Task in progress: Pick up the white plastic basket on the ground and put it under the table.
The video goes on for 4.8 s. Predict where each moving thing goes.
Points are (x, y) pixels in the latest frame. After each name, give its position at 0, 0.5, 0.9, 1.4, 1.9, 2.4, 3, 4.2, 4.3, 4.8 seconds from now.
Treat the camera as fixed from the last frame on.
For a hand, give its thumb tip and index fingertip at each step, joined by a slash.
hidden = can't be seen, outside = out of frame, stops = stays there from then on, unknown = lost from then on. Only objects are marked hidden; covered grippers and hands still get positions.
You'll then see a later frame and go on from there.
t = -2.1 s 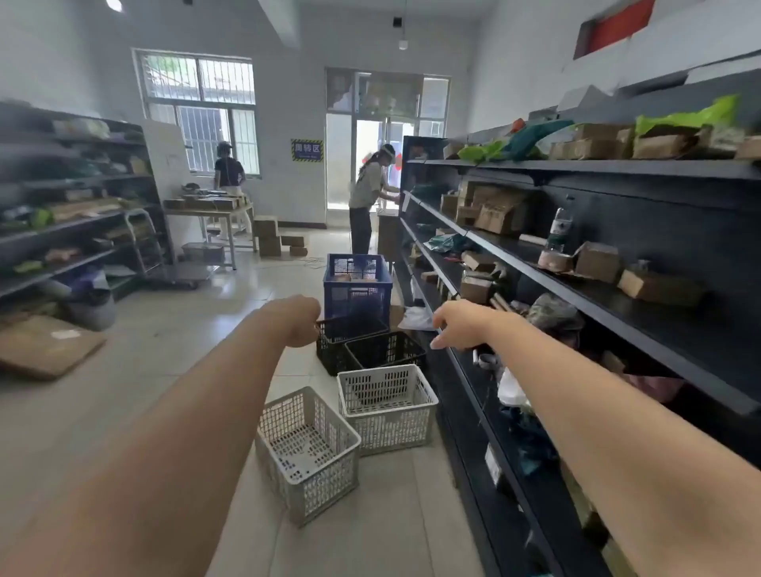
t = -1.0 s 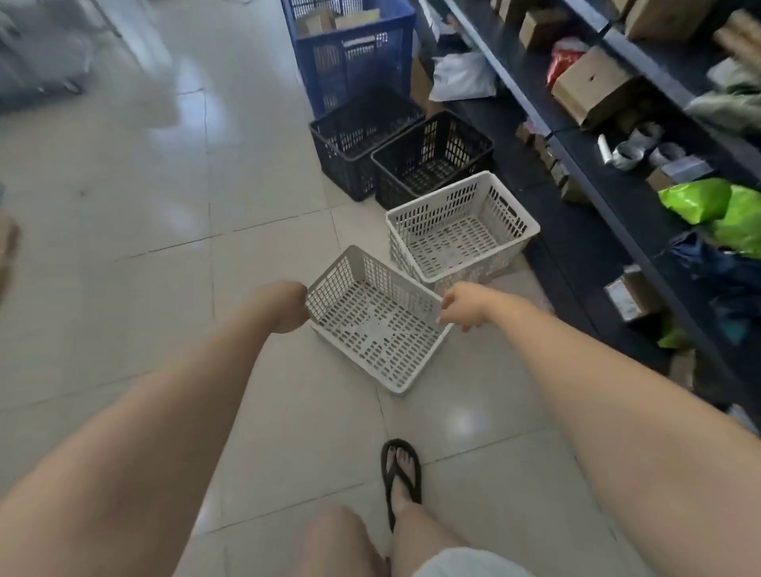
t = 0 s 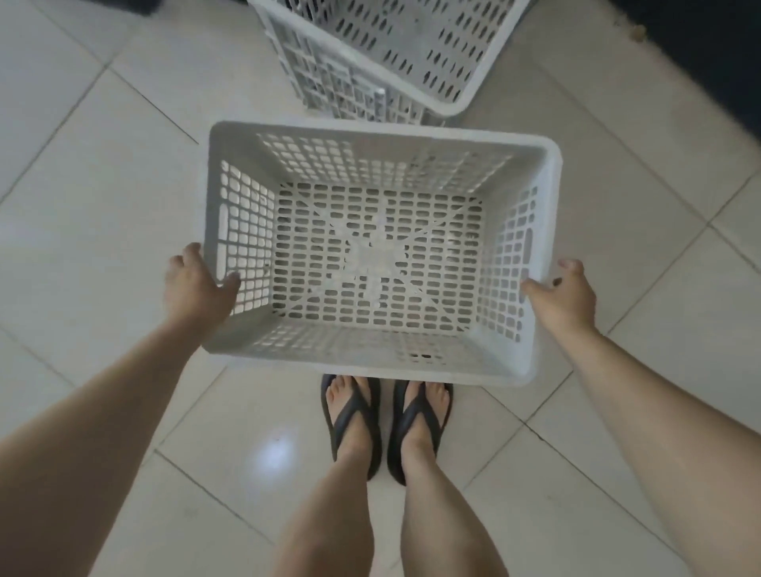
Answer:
white plastic basket: (378, 252) (399, 301) (714, 423) hidden hidden hidden hidden outside outside outside
left hand: (235, 276)/(198, 251) (194, 317)/(203, 303) unknown
right hand: (528, 277)/(555, 265) (585, 321)/(600, 313) unknown

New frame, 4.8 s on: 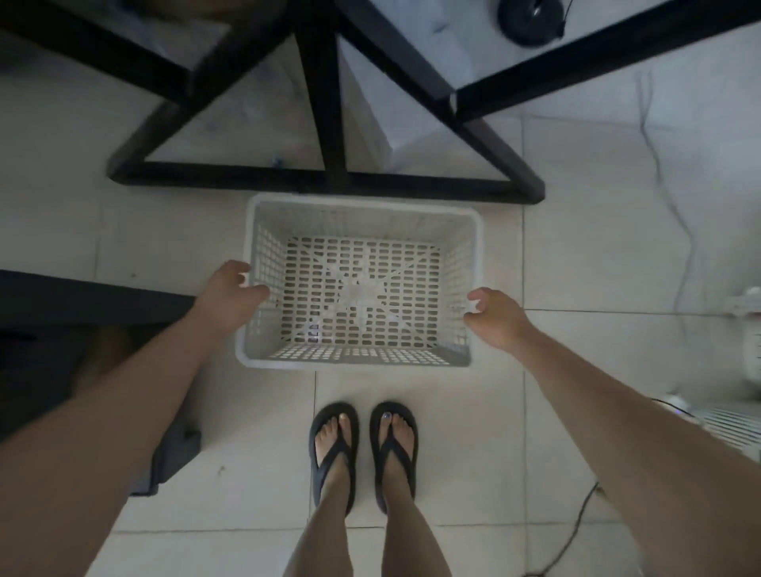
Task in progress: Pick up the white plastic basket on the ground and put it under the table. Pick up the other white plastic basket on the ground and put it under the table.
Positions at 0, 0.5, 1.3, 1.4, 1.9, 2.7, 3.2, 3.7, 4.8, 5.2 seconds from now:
left hand: (267, 285)/(247, 264) outside/(6, 263) unknown
right hand: (463, 314)/(468, 295) (502, 306)/(483, 258) unknown

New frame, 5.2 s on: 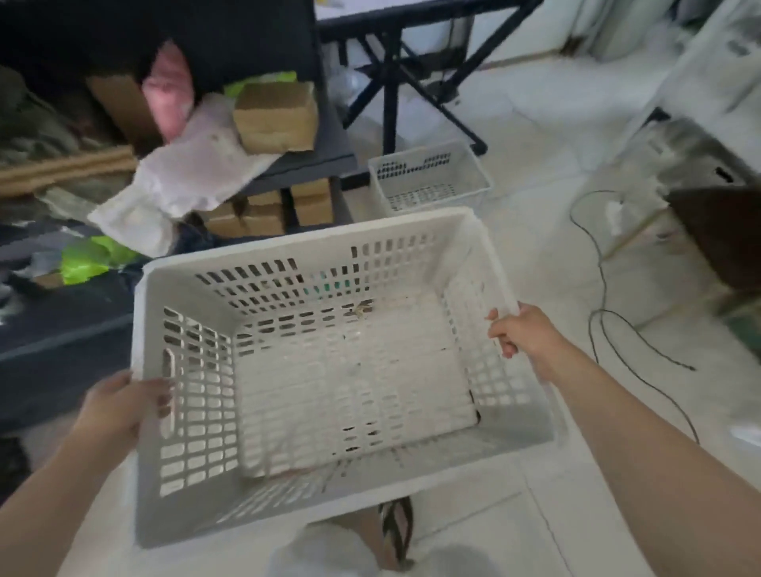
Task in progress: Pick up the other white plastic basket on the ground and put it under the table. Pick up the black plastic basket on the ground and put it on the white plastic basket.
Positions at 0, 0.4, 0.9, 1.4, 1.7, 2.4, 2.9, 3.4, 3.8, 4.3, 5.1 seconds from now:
white plastic basket: (342, 371) (503, 291) (554, 177) (512, 102) (474, 96) (438, 124) (445, 119) (445, 119) (445, 119) hidden hidden
left hand: (173, 388)/(167, 381) (383, 250)/(381, 251) (458, 142)/(451, 143) (430, 95)/(419, 98) (402, 95)/(400, 92) (385, 130)/(379, 132) (390, 104)/(373, 108) (408, 75)/(395, 78) (422, 169)/(413, 157) (470, 532)/(444, 532) outside
right hand: (492, 337)/(491, 323) (662, 302)/(663, 288) (684, 176)/(685, 164) (599, 83)/(597, 74) (544, 79)/(540, 75) (496, 116)/(493, 112) (498, 93)/(500, 94) (481, 60)/(479, 69) (443, 101)/(435, 107) (392, 288)/(378, 294) outside

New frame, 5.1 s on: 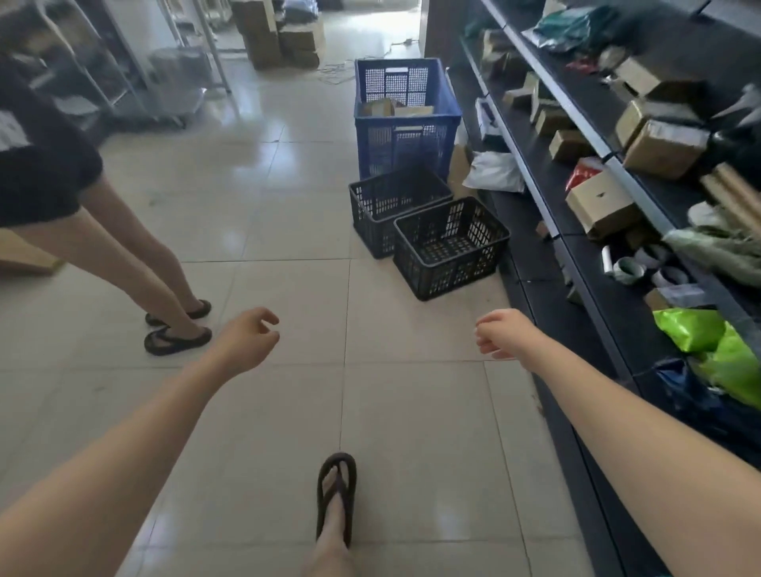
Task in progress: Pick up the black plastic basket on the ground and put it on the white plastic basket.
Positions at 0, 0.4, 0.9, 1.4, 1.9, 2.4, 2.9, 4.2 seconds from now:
black plastic basket: (451, 246) (451, 246) (451, 246) (451, 246) (442, 245) (442, 235) (444, 188) (471, 292)
left hand: (275, 332)/(277, 324) (303, 211)/(308, 211) (379, 166)/(379, 170) (405, 200)/(402, 204) (410, 247)/(403, 250) (400, 231)/(403, 226) (388, 165)/(387, 162) (483, 170)/(494, 171)
right hand: (478, 331)/(473, 328) (454, 235)/(452, 238) (496, 172)/(493, 176) (488, 187)/(486, 189) (485, 217)/(490, 213) (496, 210)/(493, 210) (514, 169)/(512, 163) (489, 405)/(494, 399)

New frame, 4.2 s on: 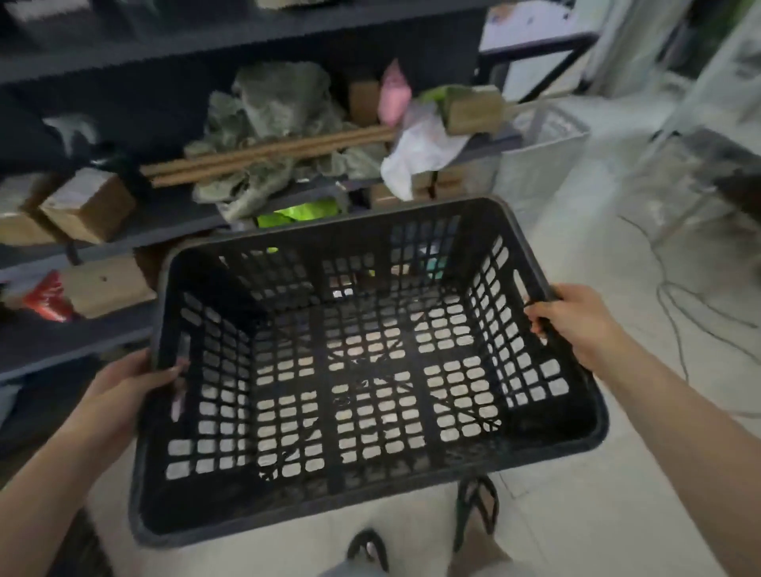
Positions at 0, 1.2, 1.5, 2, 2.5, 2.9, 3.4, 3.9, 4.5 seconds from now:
black plastic basket: (363, 369) (696, 194) (688, 150) (644, 90) (569, 76) (543, 87) (542, 88) (548, 78) (548, 85)
left hand: (176, 373)/(186, 355) (618, 138)/(629, 130) (619, 98)/(625, 93) (586, 72)/(585, 60) (523, 70)/(518, 65) (503, 75)/(494, 80) (499, 74)/(492, 82) (512, 73)/(497, 81) (518, 96)/(506, 101)
right hand: (527, 312)/(524, 308) outside outside (739, 62)/(740, 55) (633, 44)/(632, 38) (599, 56)/(597, 54) (594, 54)/(592, 54) (604, 54)/(605, 48) (606, 59)/(595, 49)

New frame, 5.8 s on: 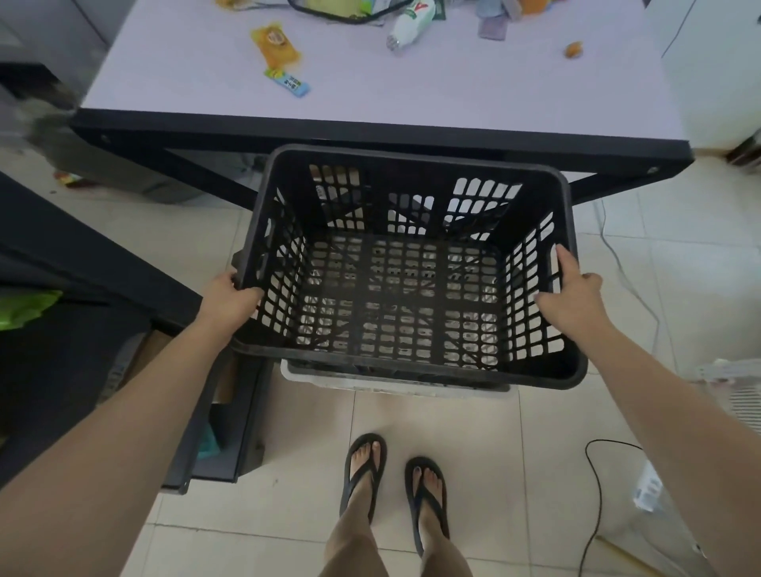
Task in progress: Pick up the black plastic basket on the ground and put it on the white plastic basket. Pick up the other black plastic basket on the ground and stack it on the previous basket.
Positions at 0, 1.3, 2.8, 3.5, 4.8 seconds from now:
left hand: (262, 287)/(252, 276) (239, 324)/(236, 317) outside outside outside
right hand: (541, 295)/(562, 244) (565, 330)/(561, 313) outside outside outside

